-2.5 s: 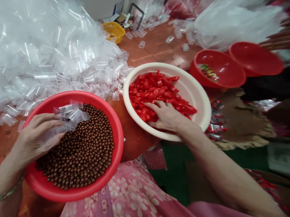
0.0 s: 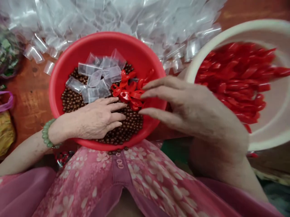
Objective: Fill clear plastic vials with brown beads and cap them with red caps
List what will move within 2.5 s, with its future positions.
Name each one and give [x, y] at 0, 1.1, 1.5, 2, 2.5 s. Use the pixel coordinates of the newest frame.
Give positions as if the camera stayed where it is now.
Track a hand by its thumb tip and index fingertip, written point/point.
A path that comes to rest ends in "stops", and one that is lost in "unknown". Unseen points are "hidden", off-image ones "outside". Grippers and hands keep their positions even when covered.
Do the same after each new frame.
few brown beads: [116, 151] [110, 154] [109, 146] [119, 133] hidden
left hand: [121, 125]/[124, 121] [112, 129]/[117, 125] [107, 129]/[116, 129] [108, 129]/[119, 128] [97, 119]/[124, 109]
right hand: [140, 111]/[136, 101] [115, 154]/[112, 146] [115, 155]/[111, 160] [128, 137]/[124, 146] [203, 104]/[201, 104]

